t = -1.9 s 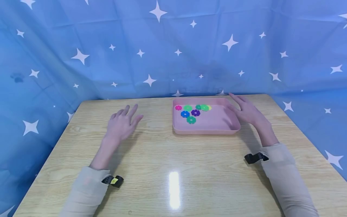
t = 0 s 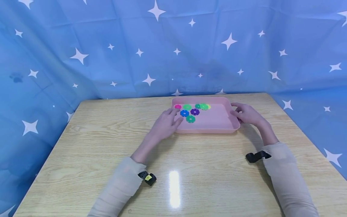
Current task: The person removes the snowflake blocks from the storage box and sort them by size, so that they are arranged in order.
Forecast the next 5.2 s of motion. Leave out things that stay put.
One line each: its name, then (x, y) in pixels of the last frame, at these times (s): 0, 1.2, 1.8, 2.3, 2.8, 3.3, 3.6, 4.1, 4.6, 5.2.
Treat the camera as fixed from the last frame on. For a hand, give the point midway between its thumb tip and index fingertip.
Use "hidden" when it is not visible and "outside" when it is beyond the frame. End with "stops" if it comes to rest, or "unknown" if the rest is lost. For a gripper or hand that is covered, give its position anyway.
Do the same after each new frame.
dark green snowflake block: (190, 119) (190, 119) (192, 120) (193, 122) (195, 121) (189, 111) (180, 107) (165, 104) (161, 109) (163, 111)
left hand: (186, 113) (198, 114) (197, 118) (199, 121) (199, 118) (192, 109) (183, 105) (168, 102) (163, 107) (165, 109)

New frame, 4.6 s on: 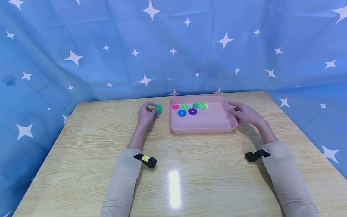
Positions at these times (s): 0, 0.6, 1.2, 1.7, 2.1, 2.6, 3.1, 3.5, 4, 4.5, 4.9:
blue snowflake block: (182, 113) (182, 113) (182, 113) (182, 113) (182, 113) (182, 113) (182, 113) (182, 113) (188, 117) (190, 119) (192, 115)
left hand: (161, 107) (163, 109) (163, 109) (161, 106) (166, 102) (180, 103) (192, 108) (191, 109) (194, 115) (196, 117) (197, 115)

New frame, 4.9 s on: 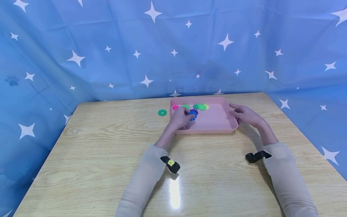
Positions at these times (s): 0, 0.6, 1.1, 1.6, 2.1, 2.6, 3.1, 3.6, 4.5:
blue snowflake block: (192, 116) (181, 108) (166, 106) (153, 110) (152, 112) stops
left hand: (197, 116) (185, 107) (169, 104) (157, 107) (154, 110) (157, 111) (157, 107) (171, 104) (197, 112)

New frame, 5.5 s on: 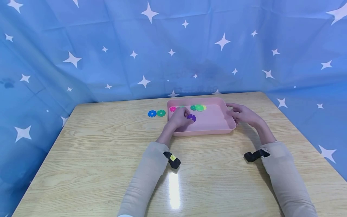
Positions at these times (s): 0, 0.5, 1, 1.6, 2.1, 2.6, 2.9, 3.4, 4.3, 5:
purple snowflake block: (191, 118) (190, 117) (184, 110) (168, 105) (150, 106) (140, 113) (141, 114) stops
left hand: (196, 118) (194, 114) (189, 108) (172, 102) (154, 104) (144, 110) (145, 111) (146, 111) (146, 110) (166, 104)

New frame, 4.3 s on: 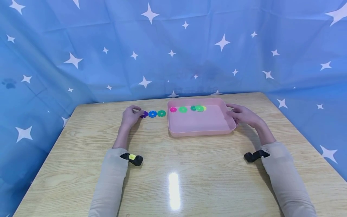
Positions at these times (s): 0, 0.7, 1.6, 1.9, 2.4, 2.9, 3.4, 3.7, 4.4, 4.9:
light green snowflake block: (183, 110) (183, 110) (183, 110) (183, 110) (185, 112) (186, 114) (188, 116) (187, 115) (179, 106) (168, 103)
left hand: (146, 110) (166, 104) (190, 109) (193, 109) (192, 110) (191, 114) (193, 116) (193, 113) (183, 104) (172, 101)

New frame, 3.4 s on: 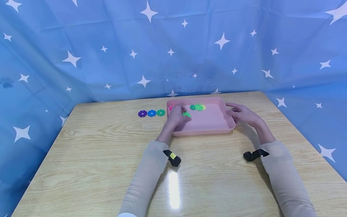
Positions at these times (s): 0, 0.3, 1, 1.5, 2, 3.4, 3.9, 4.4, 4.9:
light green snowflake block: (187, 115) (187, 114) (179, 105) (167, 102) (153, 102) (132, 113) stops
left hand: (193, 115) (193, 112) (183, 103) (172, 100) (157, 99) (135, 110) (137, 111) (136, 111) (142, 106)

